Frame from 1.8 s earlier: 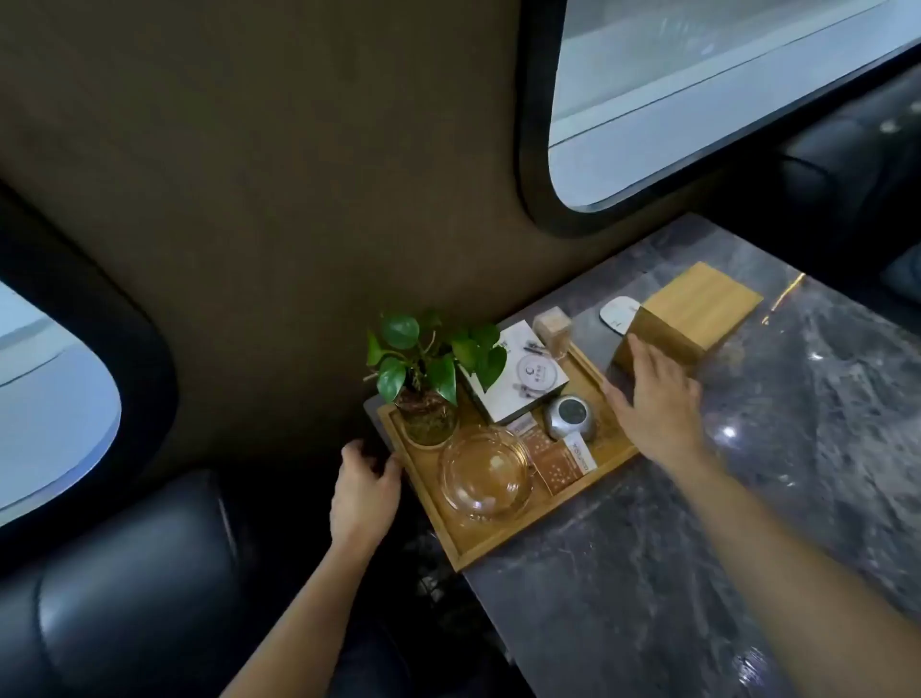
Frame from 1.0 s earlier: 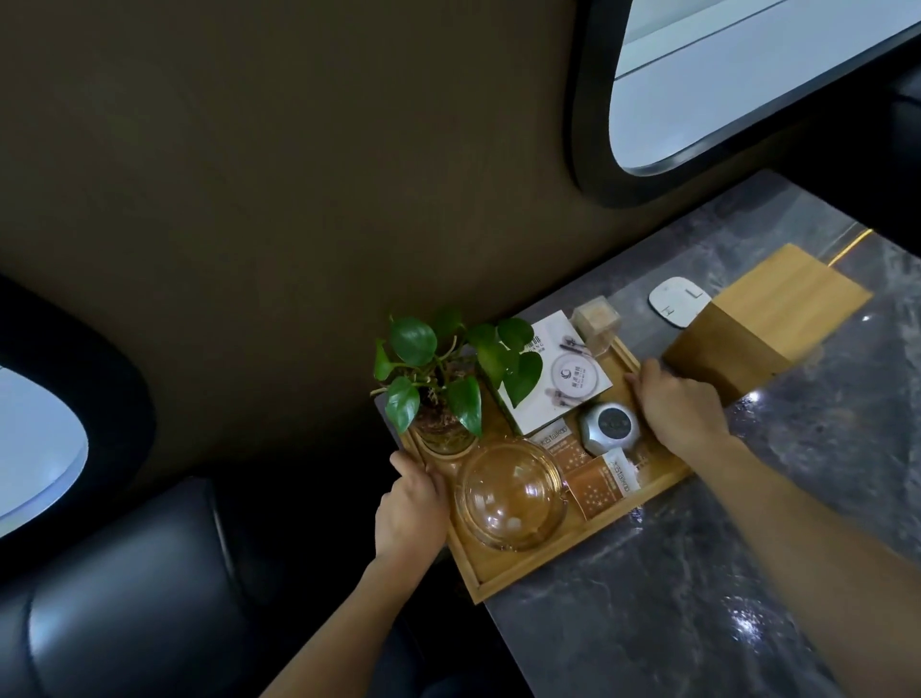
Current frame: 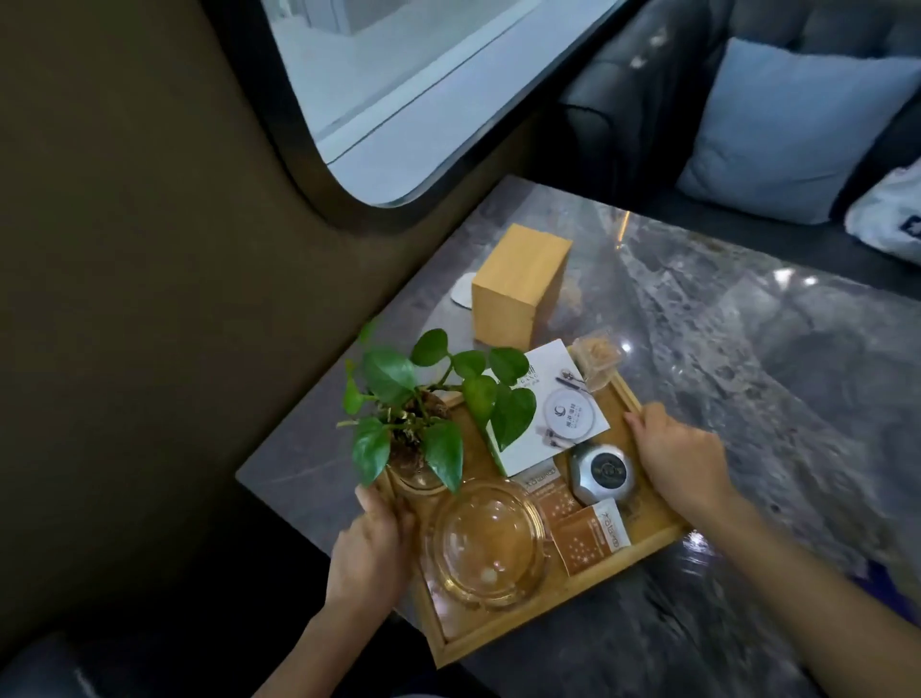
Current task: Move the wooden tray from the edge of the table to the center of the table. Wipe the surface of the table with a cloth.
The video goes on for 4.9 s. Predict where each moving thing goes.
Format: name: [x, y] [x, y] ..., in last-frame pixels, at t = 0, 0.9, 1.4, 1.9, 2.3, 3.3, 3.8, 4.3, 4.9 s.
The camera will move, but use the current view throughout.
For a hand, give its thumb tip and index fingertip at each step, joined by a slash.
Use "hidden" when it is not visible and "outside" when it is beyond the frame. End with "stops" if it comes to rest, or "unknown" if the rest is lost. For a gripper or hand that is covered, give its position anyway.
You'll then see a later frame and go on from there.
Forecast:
wooden tray with plant and tabletop items: [525, 504] [694, 434] [684, 439] [689, 428] stops
purple cloth: [881, 587] [881, 587] [881, 587] [881, 587] outside [531, 550] [494, 528] [454, 435] [386, 401]
left hand: [400, 508]/[368, 492] [591, 381]/[571, 376] [590, 383]/[566, 381] [589, 442]/[559, 419] [593, 499]/[564, 434] [478, 523]/[462, 465] [434, 504]/[429, 484] [313, 436]/[288, 411] [309, 433]/[291, 406]
right hand: [627, 418]/[654, 439] [822, 413]/[839, 433] [820, 425]/[835, 441] [842, 528]/[862, 519] [818, 625]/[880, 593] [530, 516]/[521, 473] [509, 539]/[519, 480] [480, 420]/[488, 383] [390, 427]/[399, 392]

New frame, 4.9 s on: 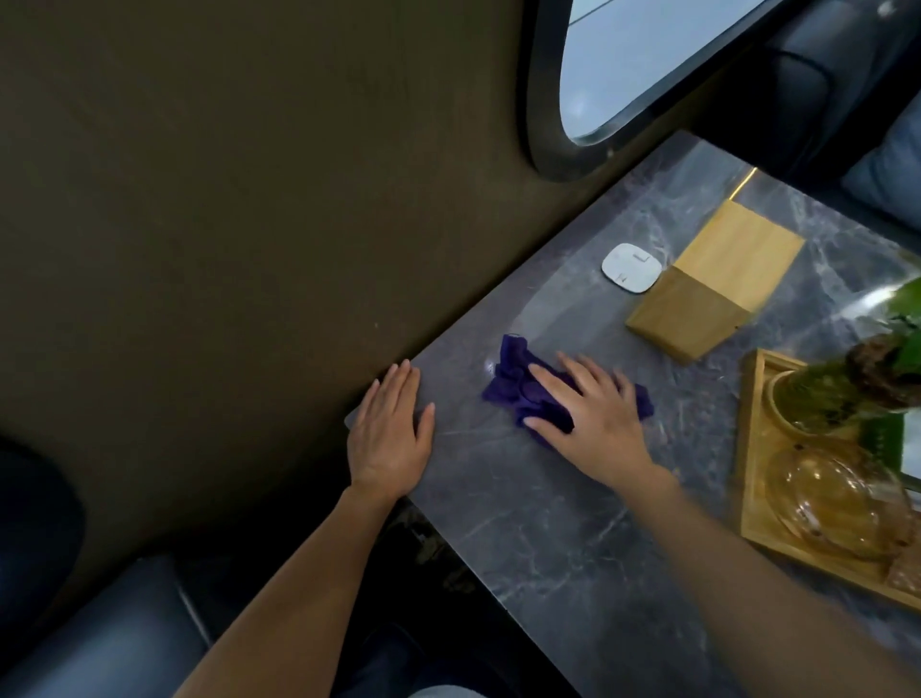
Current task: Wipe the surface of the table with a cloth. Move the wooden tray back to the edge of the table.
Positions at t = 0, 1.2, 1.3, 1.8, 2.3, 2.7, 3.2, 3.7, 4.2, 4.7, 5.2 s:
wooden tray with plant and tabletop items: [852, 482] [852, 482] [852, 482] [852, 482] [852, 482] [852, 482] [852, 482] [852, 482] [865, 506] [872, 509] [834, 521]
purple cloth: [554, 391] [588, 385] [585, 383] [482, 506] [463, 635] [659, 619] outside [855, 670] stops
left hand: [430, 395]/[411, 357] [418, 397]/[409, 361] [418, 397]/[414, 361] [415, 390]/[416, 360] [435, 410]/[424, 368] [514, 427]/[484, 379] [686, 506]/[677, 449] [717, 461]/[687, 444] [796, 446]/[750, 428] [771, 432]/[743, 413] [690, 447]/[684, 443]
right hand: [529, 413]/[537, 371] [568, 387]/[592, 341] [573, 383]/[598, 333] [468, 514]/[454, 471] [454, 628]/[421, 585] [653, 621]/[622, 555] outside/[846, 662] outside outside outside outside

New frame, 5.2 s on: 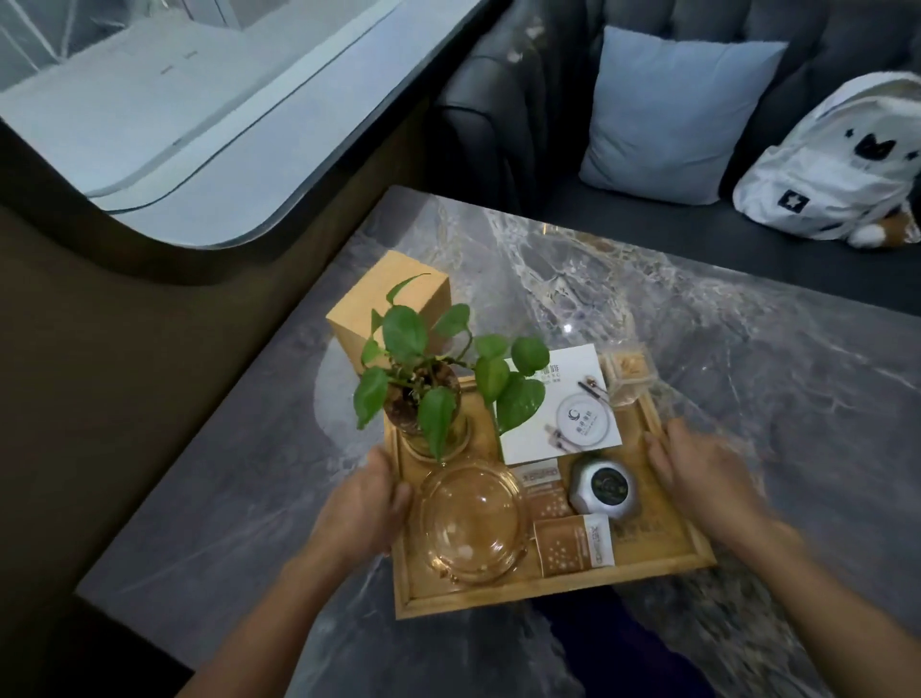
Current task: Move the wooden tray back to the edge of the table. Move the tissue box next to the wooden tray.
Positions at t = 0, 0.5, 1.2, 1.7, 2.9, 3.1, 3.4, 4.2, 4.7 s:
wooden tray with plant and tabletop items: [535, 492] [399, 561] [341, 555] [333, 547] [258, 503] [250, 507] [241, 509] stops
wooden tissue box: [389, 309] [389, 309] [389, 309] [389, 309] [389, 309] [389, 309] [389, 309] [401, 313] [432, 345]
left hand: [402, 478]/[391, 479] [239, 631]/[222, 632] [198, 670]/[191, 679] outside/[181, 677] [237, 658]/[144, 637] [178, 646]/[169, 668] [246, 447]/[247, 451] [356, 288]/[377, 316] [462, 386]/[424, 337]
right hand: [645, 434]/[664, 450] [472, 455]/[491, 450] [377, 434]/[394, 425] [451, 523]/[396, 447] [363, 454]/[347, 417] [344, 449]/[341, 427] [332, 392]/[337, 362] [414, 282]/[435, 282] [489, 326]/[476, 328]

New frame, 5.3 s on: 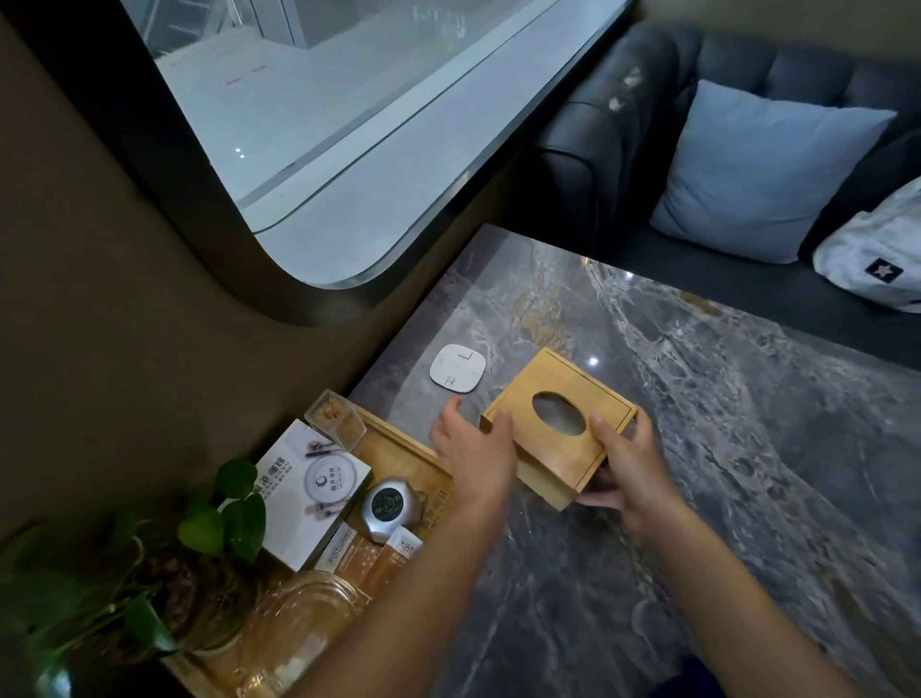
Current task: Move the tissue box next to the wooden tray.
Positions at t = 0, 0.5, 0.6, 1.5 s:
wooden tissue box: [558, 426] [469, 384] [445, 383] [407, 369]
left hand: [506, 405]/[461, 392] [445, 361]/[416, 359] [426, 363]/[394, 361] [441, 399]/[390, 358]
right hand: [591, 413]/[608, 403] [502, 375]/[522, 358] [478, 372]/[496, 359] [462, 359]/[457, 348]

